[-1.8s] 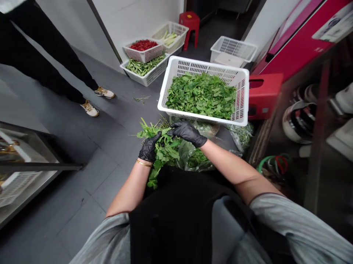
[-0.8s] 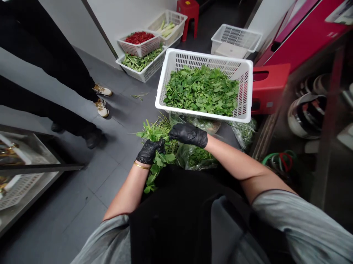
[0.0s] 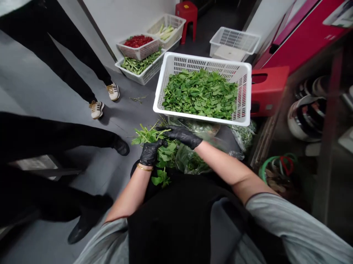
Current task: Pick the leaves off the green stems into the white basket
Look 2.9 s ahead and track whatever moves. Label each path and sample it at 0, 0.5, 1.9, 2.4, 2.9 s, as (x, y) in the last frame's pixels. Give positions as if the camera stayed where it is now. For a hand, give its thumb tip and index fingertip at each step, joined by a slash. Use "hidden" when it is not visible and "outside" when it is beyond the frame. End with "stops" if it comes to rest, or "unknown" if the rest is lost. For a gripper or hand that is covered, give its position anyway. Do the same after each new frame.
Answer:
bunch of leafy green stems: (156, 144) (155, 146) (157, 146) (152, 146) (153, 152)
left hand: (162, 140)/(159, 140) (161, 138)/(157, 142) (157, 132)/(160, 140) (154, 131)/(155, 133) (149, 127)/(155, 127)

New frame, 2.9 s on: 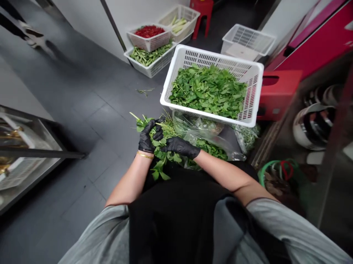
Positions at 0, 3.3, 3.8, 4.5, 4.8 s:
left hand: (155, 118)/(161, 118) (172, 135)/(169, 135) (166, 134)/(170, 130) (167, 135)/(166, 132) (163, 132)/(164, 131)
right hand: (158, 152)/(166, 151) (177, 114)/(178, 118) (192, 105)/(192, 106) (169, 143)/(172, 145) (178, 135)/(174, 136)

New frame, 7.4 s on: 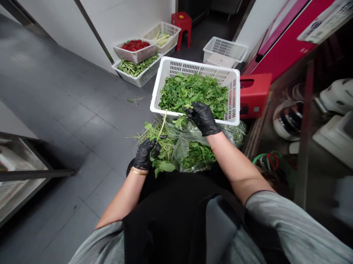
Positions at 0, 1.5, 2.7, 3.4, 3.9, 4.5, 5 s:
right hand: (186, 101)/(193, 108) (163, 138)/(172, 143) (164, 141)/(168, 140) (181, 114)/(182, 113) (164, 130)/(164, 129) (162, 123)/(167, 129) (163, 133)/(166, 136)

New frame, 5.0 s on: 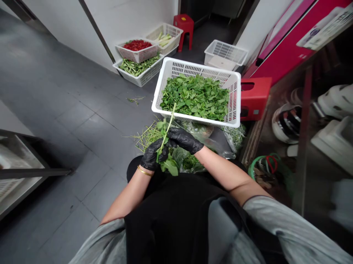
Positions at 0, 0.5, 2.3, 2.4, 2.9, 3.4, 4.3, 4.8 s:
bunch of leafy green stems: (164, 142) (161, 139) (156, 148) (153, 148) (156, 144) (159, 143) (148, 149) (166, 150)
left hand: (164, 140)/(165, 145) (164, 142)/(162, 147) (156, 137)/(158, 140) (154, 136)/(156, 138) (154, 137)/(158, 149) (163, 136)/(167, 136) (157, 145)/(156, 143) (166, 139)/(170, 137)
right hand: (166, 133)/(168, 136) (159, 144)/(165, 142) (165, 143)/(165, 148) (171, 133)/(171, 139) (155, 136)/(159, 136) (156, 151)/(161, 149) (188, 140)/(189, 140) (165, 148)/(173, 148)

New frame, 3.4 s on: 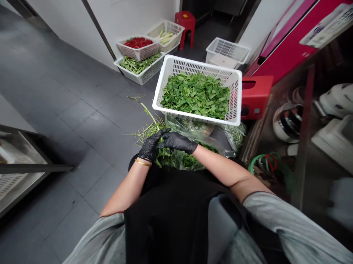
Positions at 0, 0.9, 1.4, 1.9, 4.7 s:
bunch of leafy green stems: (159, 139) (148, 145) (166, 146) (144, 125) hidden
left hand: (163, 133)/(168, 133) (157, 141)/(156, 140) (166, 136)/(170, 134) (150, 126)/(148, 126) (187, 134)/(181, 134)
right hand: (156, 148)/(161, 146) (187, 137)/(188, 137) (165, 144)/(173, 145) (187, 115)/(194, 121) unknown

